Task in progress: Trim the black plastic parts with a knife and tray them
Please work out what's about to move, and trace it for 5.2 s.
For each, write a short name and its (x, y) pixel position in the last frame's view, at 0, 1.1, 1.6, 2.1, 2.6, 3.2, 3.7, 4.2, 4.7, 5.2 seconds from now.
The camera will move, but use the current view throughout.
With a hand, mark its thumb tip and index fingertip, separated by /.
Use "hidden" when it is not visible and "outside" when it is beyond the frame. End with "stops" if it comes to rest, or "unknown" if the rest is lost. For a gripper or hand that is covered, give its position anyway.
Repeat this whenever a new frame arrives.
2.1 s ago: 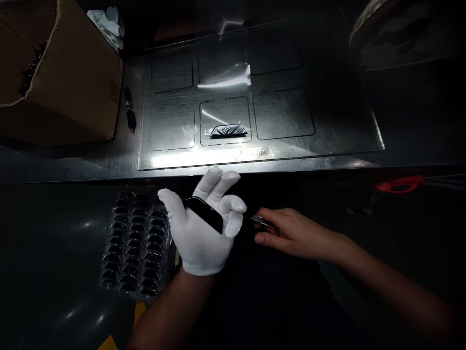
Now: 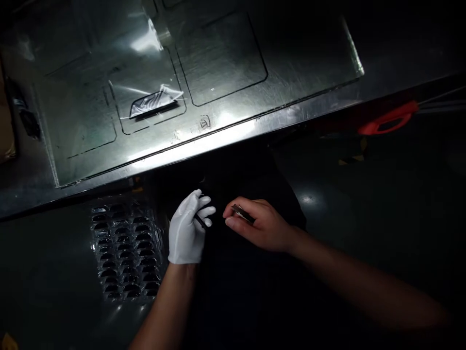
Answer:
black plastic part: (200, 221) (199, 213) (209, 212) (192, 222) (183, 241) (182, 244) (176, 245) (177, 244) (174, 242) (175, 237)
cream utility knife: (244, 214) (219, 219) (231, 220) (235, 213) (209, 229) (212, 230) (207, 231) (209, 230) (208, 230) (207, 237)
left hand: (196, 194)/(200, 191) (175, 208)/(194, 191) (215, 222)/(209, 188) (190, 221)/(192, 191) (173, 246)/(179, 201) (172, 251)/(181, 202) (163, 251)/(176, 200) (162, 251)/(177, 201) (163, 250)/(175, 200) (169, 234)/(174, 196)
right hand: (227, 222)/(226, 219) (213, 222)/(217, 226) (221, 227)/(226, 232) (214, 249)/(216, 210) (203, 310)/(211, 240) (201, 306)/(219, 238) (191, 301)/(217, 237) (194, 299)/(219, 238) (191, 298)/(218, 235) (190, 292)/(223, 240)

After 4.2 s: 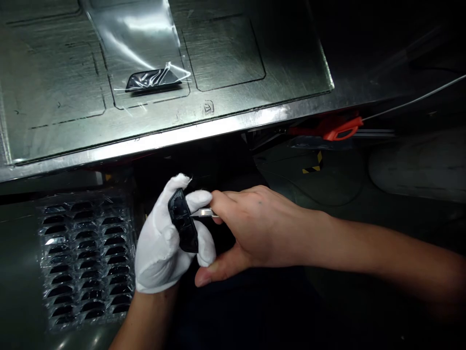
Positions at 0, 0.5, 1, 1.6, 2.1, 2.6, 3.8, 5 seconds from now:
black plastic part: (183, 221) (181, 218) (179, 214) (184, 212) (195, 223) (205, 222) (147, 215) hidden
cream utility knife: (209, 213) (208, 213) (207, 221) (240, 168) (208, 190) hidden (209, 203) (186, 219)
left hand: (168, 226)/(180, 178) (172, 223)/(179, 176) (174, 210)/(177, 174) (177, 214)/(179, 173) (192, 223)/(206, 191) (205, 221)/(217, 197) (118, 193)/(155, 187) (103, 198)/(139, 185)
right hand: (196, 283)/(218, 222) (194, 281)/(216, 220) (192, 276)/(221, 224) (244, 177)/(218, 168) (224, 196)/(203, 180) unknown

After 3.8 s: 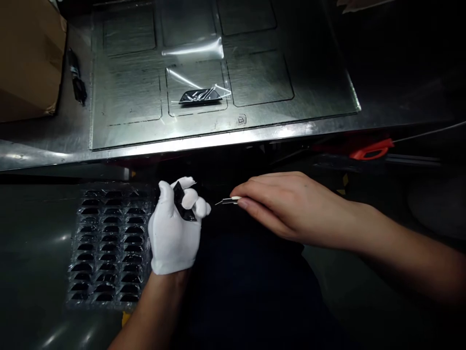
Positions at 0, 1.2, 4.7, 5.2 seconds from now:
cream utility knife: (234, 200) (210, 213) (314, 66) (314, 66)
red air blow gun: (372, 150) (372, 150) (288, 203) (355, 200)
left hand: (164, 179)/(191, 179) (159, 179)/(184, 174) (234, 183)/(232, 186) (239, 179)/(234, 189)
right hand: (243, 206)/(233, 199) (224, 216)/(224, 219) (289, 210)/(290, 208) (345, 208)/(338, 202)

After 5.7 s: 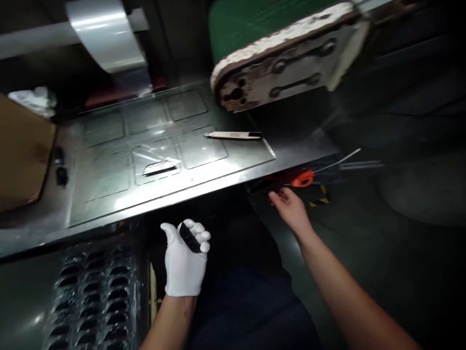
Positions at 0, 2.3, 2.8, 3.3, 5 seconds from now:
black plastic part: (189, 238) (150, 154) stops
cream utility knife: (234, 135) (222, 132) (145, 147) (197, 148) (213, 144)
left hand: (165, 220)/(188, 225) (82, 200)/(95, 192) (135, 165)/(136, 158) (133, 164)/(134, 156) (112, 255)/(115, 258)
right hand: (266, 190)/(267, 191) (219, 134)/(216, 130) (154, 151)/(151, 154) (214, 133)/(200, 140) (170, 257)/(174, 259)

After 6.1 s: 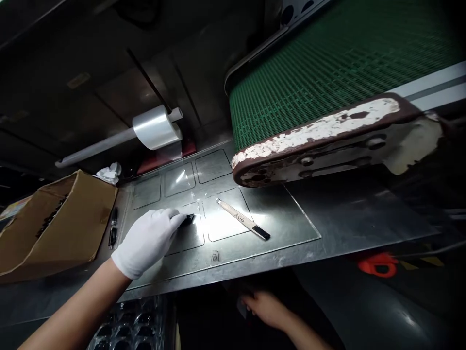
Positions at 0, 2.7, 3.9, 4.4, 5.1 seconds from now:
black plastic part: (186, 220) (171, 249) stops
right hand: (243, 294)/(240, 301) outside outside outside outside

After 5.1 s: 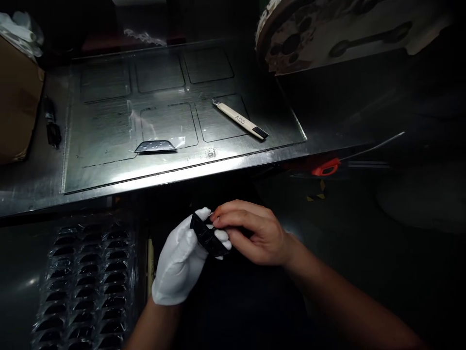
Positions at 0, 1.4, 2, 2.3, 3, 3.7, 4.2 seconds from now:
black plastic part: (208, 236) (255, 246) (253, 244) (231, 245) (209, 245) (189, 217) (131, 238)
left hand: (193, 225)/(206, 210) (246, 266)/(237, 227) (233, 258)/(236, 218) (238, 258)/(241, 235) (204, 243)/(214, 227) (195, 221)/(195, 210) (122, 223)/(148, 206)
right hand: (229, 232)/(214, 229) (238, 238)/(237, 233) (244, 231)/(235, 233) (234, 235)/(221, 233) (218, 237)/(220, 236) (199, 225)/(202, 222) (144, 232)/(142, 231)

